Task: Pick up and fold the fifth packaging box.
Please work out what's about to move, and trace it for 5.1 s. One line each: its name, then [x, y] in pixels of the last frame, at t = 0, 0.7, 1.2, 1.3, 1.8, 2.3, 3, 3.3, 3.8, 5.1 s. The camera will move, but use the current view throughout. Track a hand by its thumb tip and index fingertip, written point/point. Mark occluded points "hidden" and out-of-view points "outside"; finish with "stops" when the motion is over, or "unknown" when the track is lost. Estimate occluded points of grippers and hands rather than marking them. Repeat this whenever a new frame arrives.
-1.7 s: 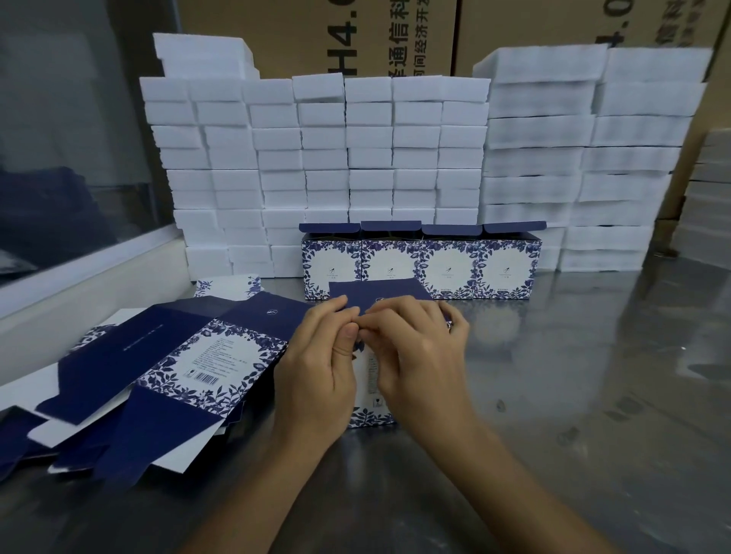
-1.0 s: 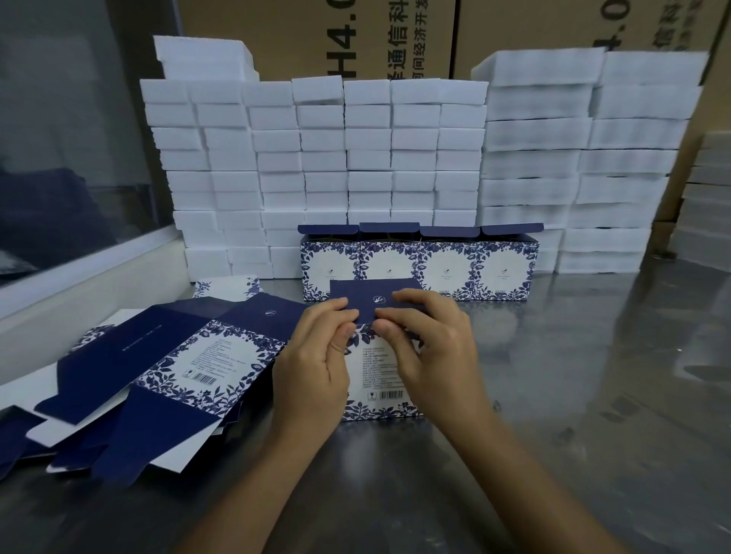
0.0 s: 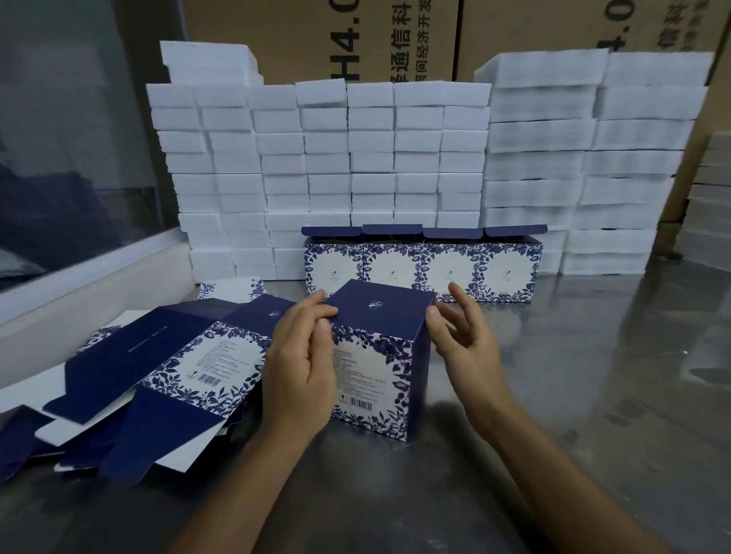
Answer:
navy and white floral packaging box: [377, 359] [367, 348] [385, 347] [385, 348] [392, 349] [390, 347] [383, 344] [376, 339] [388, 337] [334, 211]
left hand: [324, 319]/[337, 306] [319, 319]/[337, 303] [378, 338]/[380, 304] [371, 333]/[373, 305] [351, 326]/[364, 313] [347, 323]/[359, 311] [338, 323]/[348, 308] [342, 331]/[348, 305] [378, 347]/[370, 303] [335, 341]/[336, 358]
right hand: [426, 315]/[438, 282] [417, 312]/[424, 293] [379, 335]/[382, 312] [377, 333]/[371, 313] [384, 322]/[382, 314] [404, 317]/[403, 307] [425, 313]/[428, 302] [380, 340]/[418, 292] [363, 364]/[432, 290] [298, 227]/[350, 169]

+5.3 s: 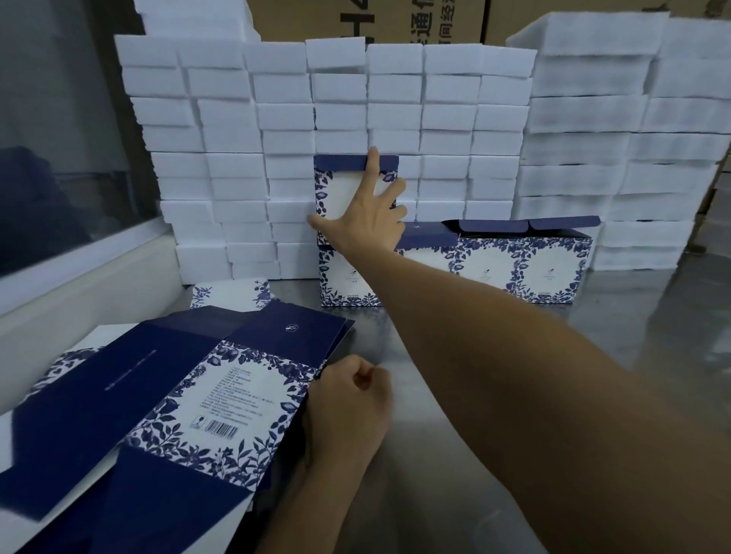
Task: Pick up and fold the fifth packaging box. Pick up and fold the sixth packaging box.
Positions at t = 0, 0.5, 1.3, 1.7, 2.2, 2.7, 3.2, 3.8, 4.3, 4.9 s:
navy and white floral packaging box: [168, 395] [168, 395] [168, 395] [168, 395] [168, 395] [163, 400] [153, 387] [309, 328] [340, 319] [423, 328]
left hand: [377, 364]/[380, 386] [379, 364]/[382, 385] [378, 368]/[377, 391] [385, 376]/[384, 397] [383, 376]/[375, 393] [308, 378]/[264, 366] [274, 400]/[256, 328] [419, 390]/[441, 347] [423, 377]/[410, 338] [326, 361]/[293, 310]
right hand: [311, 217]/[375, 150] [311, 213]/[373, 150] [345, 219]/[373, 176] [385, 270]/[406, 231] [453, 344]/[479, 317] [487, 342]/[489, 342] [481, 350]/[481, 349] [434, 341]/[401, 356] [438, 354]/[423, 357] [533, 315]/[501, 319]

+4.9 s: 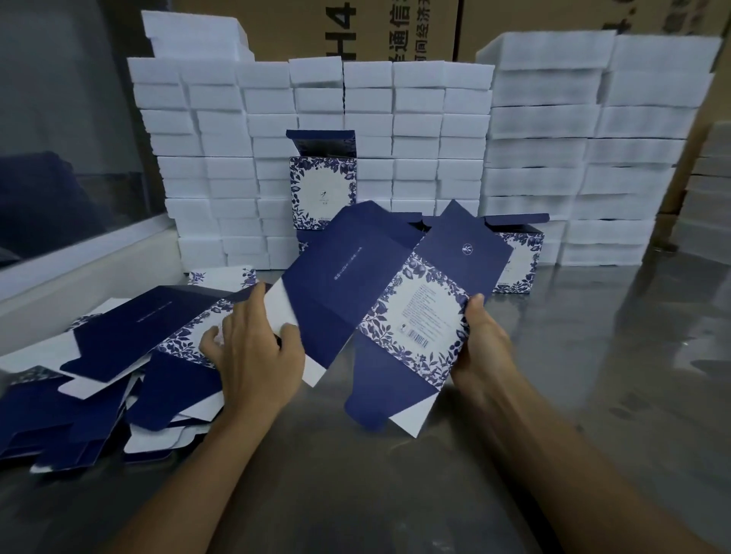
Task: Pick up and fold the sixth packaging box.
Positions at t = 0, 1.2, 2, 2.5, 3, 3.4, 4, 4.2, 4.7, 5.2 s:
navy and white floral packaging box: [377, 306] [378, 307] [349, 304] [357, 302] [321, 304] [358, 304] [365, 299] [360, 288] [355, 286] [362, 289]
left hand: [283, 325]/[261, 286] [375, 320]/[381, 300] [308, 299]/[310, 292] [298, 301]/[309, 319] [255, 302]/[270, 309] [300, 305]/[305, 340] [333, 317]/[333, 357] [332, 319]/[342, 353] [340, 326]/[355, 345] [345, 330]/[357, 348]
right hand: [465, 295]/[440, 299] [392, 308]/[404, 275] [398, 309]/[383, 289] [443, 299]/[439, 285] [382, 360]/[358, 301] [384, 315]/[398, 301] [403, 309]/[413, 335] [388, 312]/[395, 354] [365, 337]/[372, 374] [399, 313]/[403, 352]

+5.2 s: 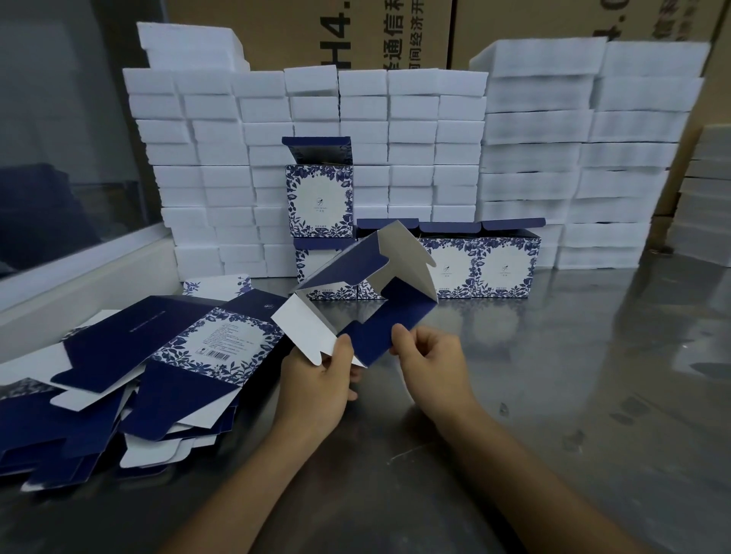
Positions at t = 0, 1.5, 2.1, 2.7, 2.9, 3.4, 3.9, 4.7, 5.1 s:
navy and white floral packaging box: [360, 297] [358, 319] [359, 322] [355, 322] [356, 321] [358, 321] [360, 322] [366, 333] [365, 332]
left hand: [344, 338]/[355, 356] [342, 333]/[314, 274] [350, 316]/[336, 310] [348, 314]/[331, 314] [350, 314]/[332, 316] [351, 317]/[333, 313] [350, 317]/[335, 312] [347, 327]/[320, 343] [322, 321]/[310, 351]
right hand: [397, 321]/[402, 360] [413, 304]/[401, 276] [400, 316]/[404, 306] [394, 325]/[399, 333] [396, 328]/[404, 341] [391, 360]/[405, 359] [380, 345]/[408, 286] [409, 305]/[401, 317] [406, 306]/[397, 318]

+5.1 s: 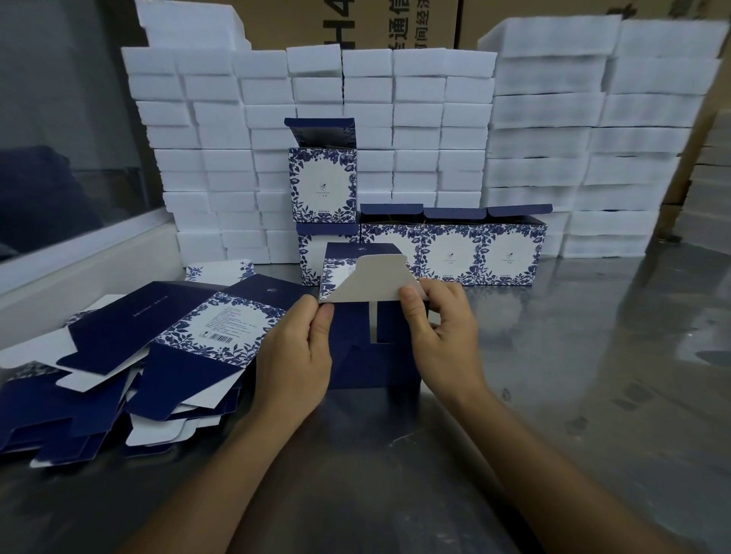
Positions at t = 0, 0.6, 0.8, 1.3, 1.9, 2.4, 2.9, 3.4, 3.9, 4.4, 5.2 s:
left hand: [325, 304]/[314, 334] [342, 328]/[320, 356] [348, 332]/[319, 362] [354, 351]/[327, 372] [350, 324]/[332, 275] [313, 305]/[331, 282] [342, 302]/[349, 298] [342, 300]/[347, 298] [336, 298]/[341, 294] [337, 314]/[314, 285] [346, 335]/[308, 279]
right hand: [410, 289]/[400, 302] [413, 285]/[407, 300] [414, 285]/[408, 299] [415, 283]/[412, 300] [414, 285]/[403, 296] [402, 295]/[391, 287] [365, 303]/[358, 301] [379, 301]/[377, 300] [398, 297]/[396, 295] [405, 299]/[408, 280] [378, 333]/[399, 309]

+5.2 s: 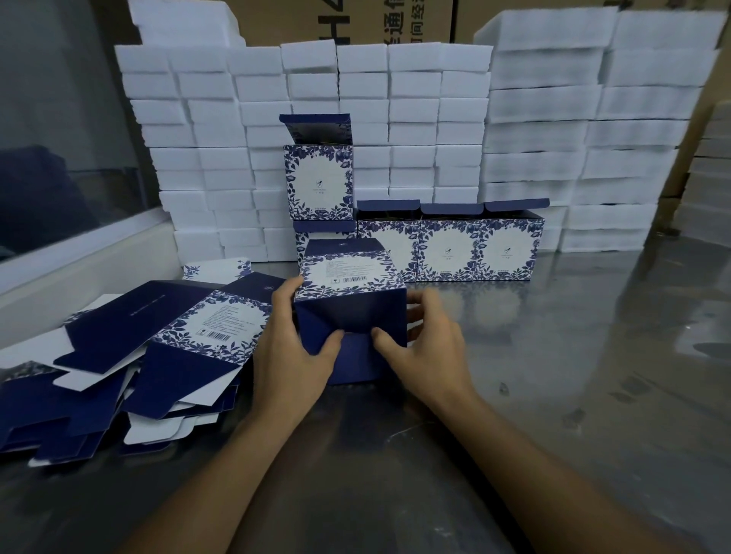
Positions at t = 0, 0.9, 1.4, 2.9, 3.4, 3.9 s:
navy and white floral packaging box: [352, 308] [357, 277] [364, 304] [381, 310] [352, 296] [357, 289]
left hand: [343, 331]/[304, 276] [337, 311]/[311, 299] [307, 321]/[308, 304] [371, 356]/[338, 280] [379, 355]/[292, 272] [367, 352]/[291, 265]
right hand: [375, 329]/[396, 305] [394, 306]/[400, 300] [393, 343]/[402, 314] [445, 272]/[393, 295] [404, 288]/[410, 307] [389, 298]/[390, 355]

